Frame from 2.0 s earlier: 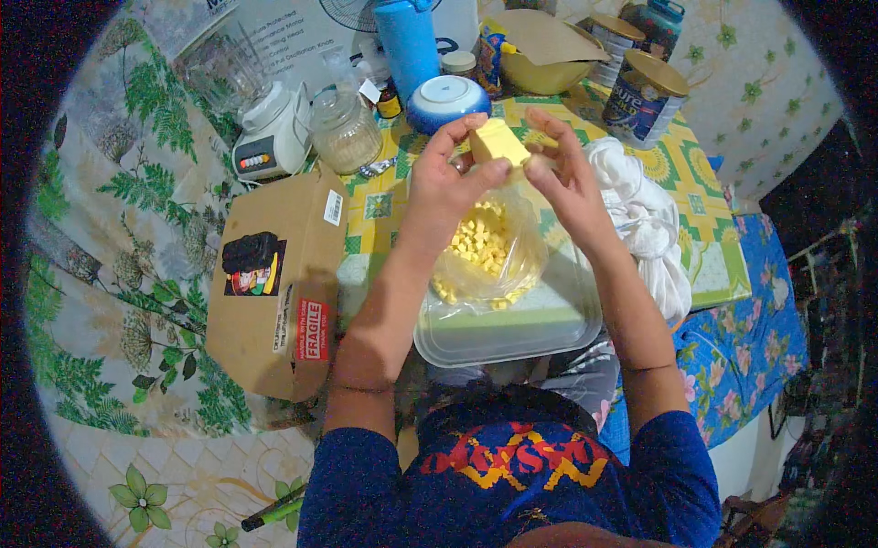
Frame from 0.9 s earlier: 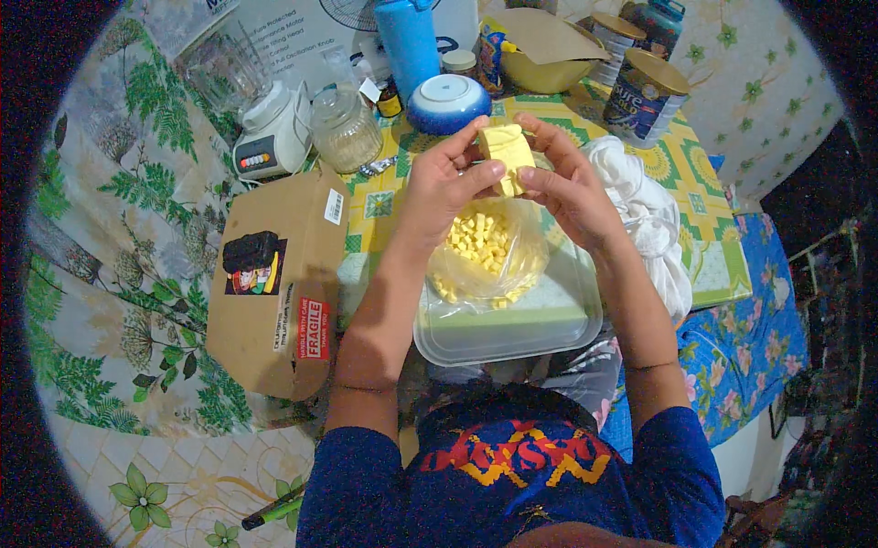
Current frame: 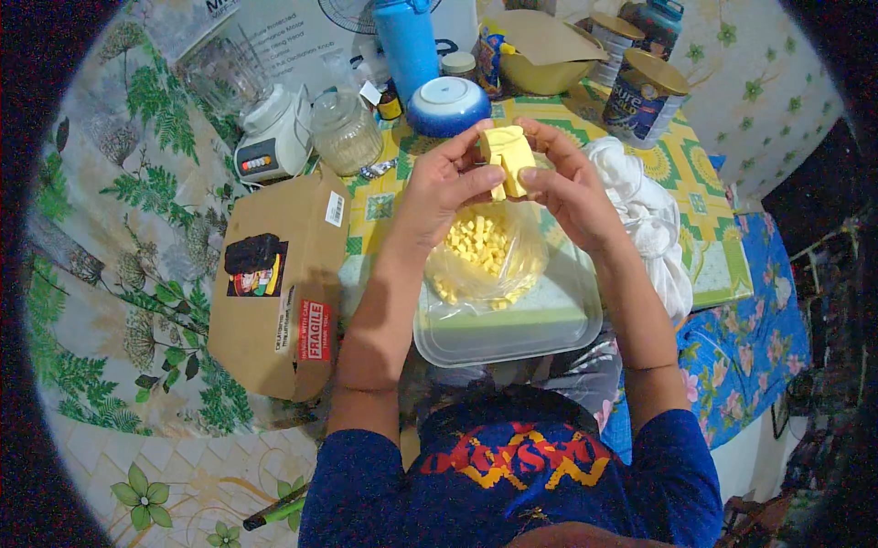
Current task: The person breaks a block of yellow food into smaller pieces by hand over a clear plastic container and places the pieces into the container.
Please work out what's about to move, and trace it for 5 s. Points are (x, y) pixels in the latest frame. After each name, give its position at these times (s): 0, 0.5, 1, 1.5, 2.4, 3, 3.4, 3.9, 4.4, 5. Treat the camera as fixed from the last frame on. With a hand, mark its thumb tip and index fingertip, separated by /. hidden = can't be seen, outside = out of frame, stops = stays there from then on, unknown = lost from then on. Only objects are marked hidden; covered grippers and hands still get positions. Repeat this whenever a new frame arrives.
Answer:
yellow food block: (508, 159) (507, 165) (521, 155) (533, 184) (539, 200) stops
yellow food slab: hidden hidden (480, 169) (474, 159) (524, 145) stops
left hand: (500, 164)/(495, 123) (484, 145)/(499, 130) (473, 142)/(493, 130) (464, 132)/(470, 129) (510, 165)/(505, 155) (504, 169)/(500, 162) (503, 167)/(501, 161) (496, 161)/(496, 160) stops
right hand: (531, 168)/(523, 123) (527, 174)/(518, 128) (546, 155)/(523, 122) (542, 181)/(545, 150) (528, 158)/(537, 117) stops

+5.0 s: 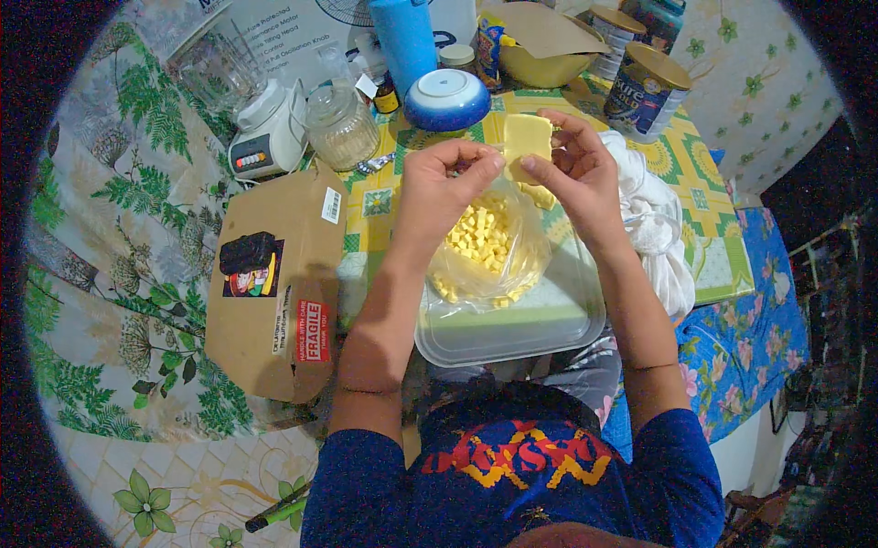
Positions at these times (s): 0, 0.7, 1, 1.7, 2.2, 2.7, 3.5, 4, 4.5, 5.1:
yellow food slab: (528, 145) (526, 148) (525, 150) (522, 154) (526, 152) (522, 156) (523, 159) (521, 164) (535, 147) (521, 144)
left hand: (497, 157)/(496, 154) (497, 156)/(501, 158) (498, 160)/(500, 158) (495, 160)/(498, 163) (489, 152)/(495, 152) (496, 157)/(500, 157) (495, 157)/(501, 163) (497, 166)/(499, 164) (489, 160)/(497, 157) (511, 178)/(509, 171)
right hand: (528, 156)/(543, 112) (527, 160)/(541, 114) (528, 160)/(540, 114) (525, 164)/(535, 117) (528, 162)/(538, 114) (524, 166)/(535, 119) (528, 167)/(530, 121) (527, 168)/(529, 122) (539, 155)/(549, 107) (518, 185)/(516, 157)

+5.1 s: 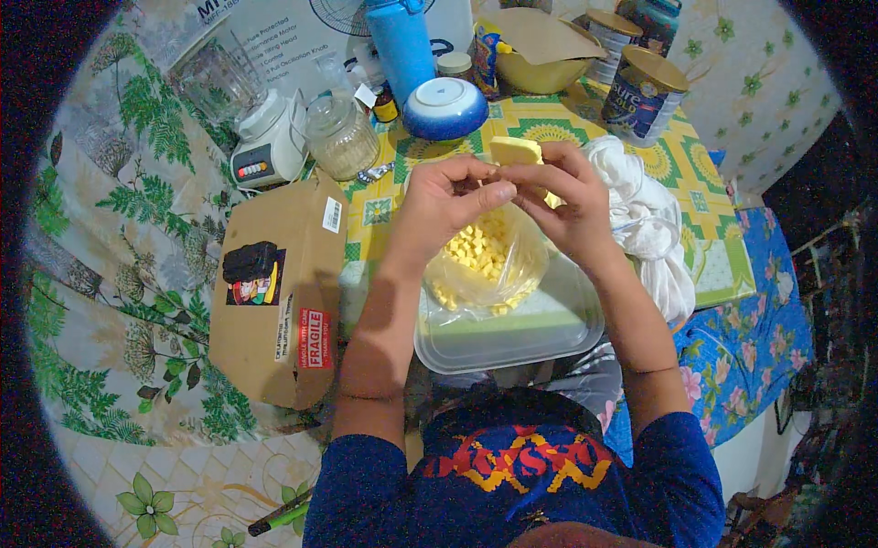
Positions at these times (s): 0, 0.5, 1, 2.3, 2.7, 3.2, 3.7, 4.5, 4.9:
left hand: (508, 186)/(506, 179) (501, 179)/(506, 183) (498, 178)/(504, 180) (496, 169)/(493, 161) (494, 171)/(492, 166) (491, 169)/(497, 159) (490, 163)/(495, 164) (492, 172)/(502, 181) (488, 173)/(498, 178)
right hand: (515, 193)/(512, 165) (518, 188)/(513, 161) (517, 190)/(510, 160) (525, 172)/(540, 114) (522, 176)/(532, 118) (530, 177)/(516, 152) (529, 179)/(513, 152) (512, 194)/(511, 165) (513, 190)/(511, 158)

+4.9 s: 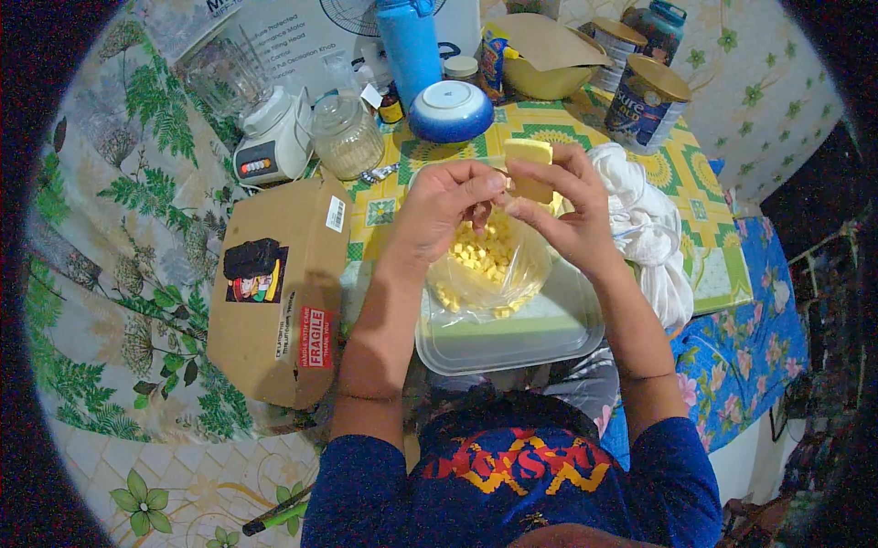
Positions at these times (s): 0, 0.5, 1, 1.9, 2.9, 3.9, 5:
yellow food slab: (528, 156) (549, 158) (547, 160) (521, 184) (520, 184) hidden (539, 161)
left hand: (495, 176)/(504, 181) (492, 194)/(482, 183) (477, 210)/(486, 190) (497, 175)/(494, 169) (489, 169)/(490, 167) (490, 171)/(492, 170) (492, 176)/(497, 171)
right hand: (519, 193)/(519, 162) (556, 157)/(565, 111) (555, 158)/(560, 116) (528, 182)/(522, 142) (523, 186)/(522, 144) unknown

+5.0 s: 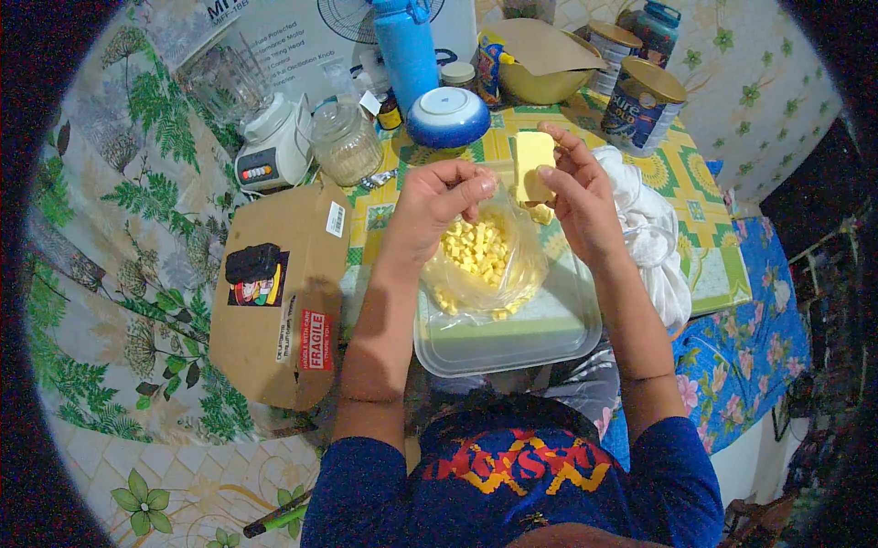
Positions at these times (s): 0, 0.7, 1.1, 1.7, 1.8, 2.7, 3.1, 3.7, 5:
left hand: (489, 180)/(494, 175) (503, 185)/(505, 182) (507, 186)/(506, 180) (507, 190)/(507, 182) (507, 192)/(506, 181) (507, 193)/(507, 183) (503, 195)/(501, 191) (498, 186)/(501, 182) (496, 183)/(507, 182)
right hand: (545, 165)/(545, 126) (534, 177)/(547, 123) (533, 178)/(547, 124) (533, 176)/(548, 124) (534, 176)/(547, 124) (532, 179)/(545, 126) (528, 181)/(541, 127) (540, 170)/(551, 124) (520, 189)/(520, 174)

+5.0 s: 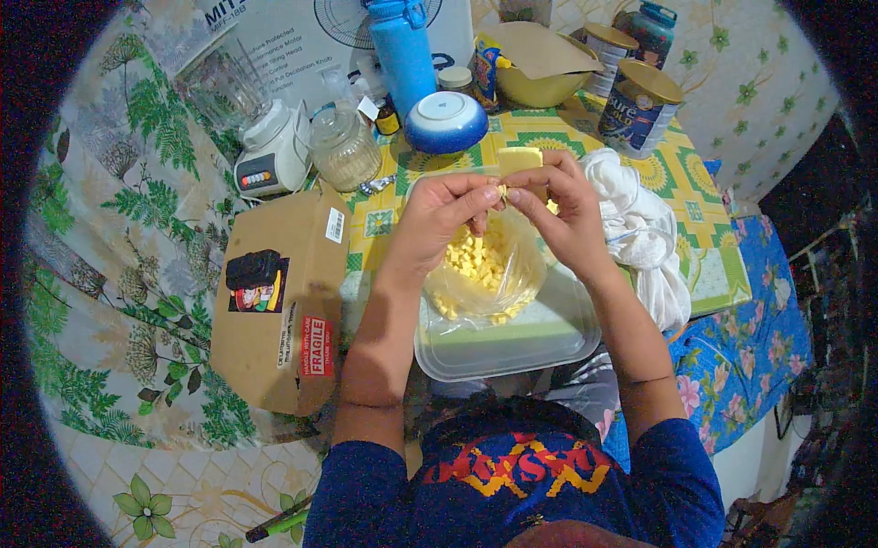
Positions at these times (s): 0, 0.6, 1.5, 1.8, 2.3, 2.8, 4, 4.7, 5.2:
yellow food slab: (520, 162) (514, 166) (527, 170) (519, 170) (520, 169) (515, 178) (532, 192) (520, 199) (527, 207)
left hand: (493, 188)/(504, 186) (495, 190)/(500, 191) (469, 164)/(486, 160) (494, 189)/(486, 145) (495, 190)/(486, 148) (501, 197)/(489, 148) (499, 195)/(473, 134) (491, 185)/(456, 128) (501, 195)/(465, 133)
right hand: (517, 194)/(517, 179) (512, 201)/(514, 183) (525, 180)/(537, 131) (520, 189)/(535, 131) (518, 191)/(535, 130) (520, 196)/(528, 134) (535, 184)/(526, 153) (531, 202)/(537, 191) (526, 185)/(520, 164)

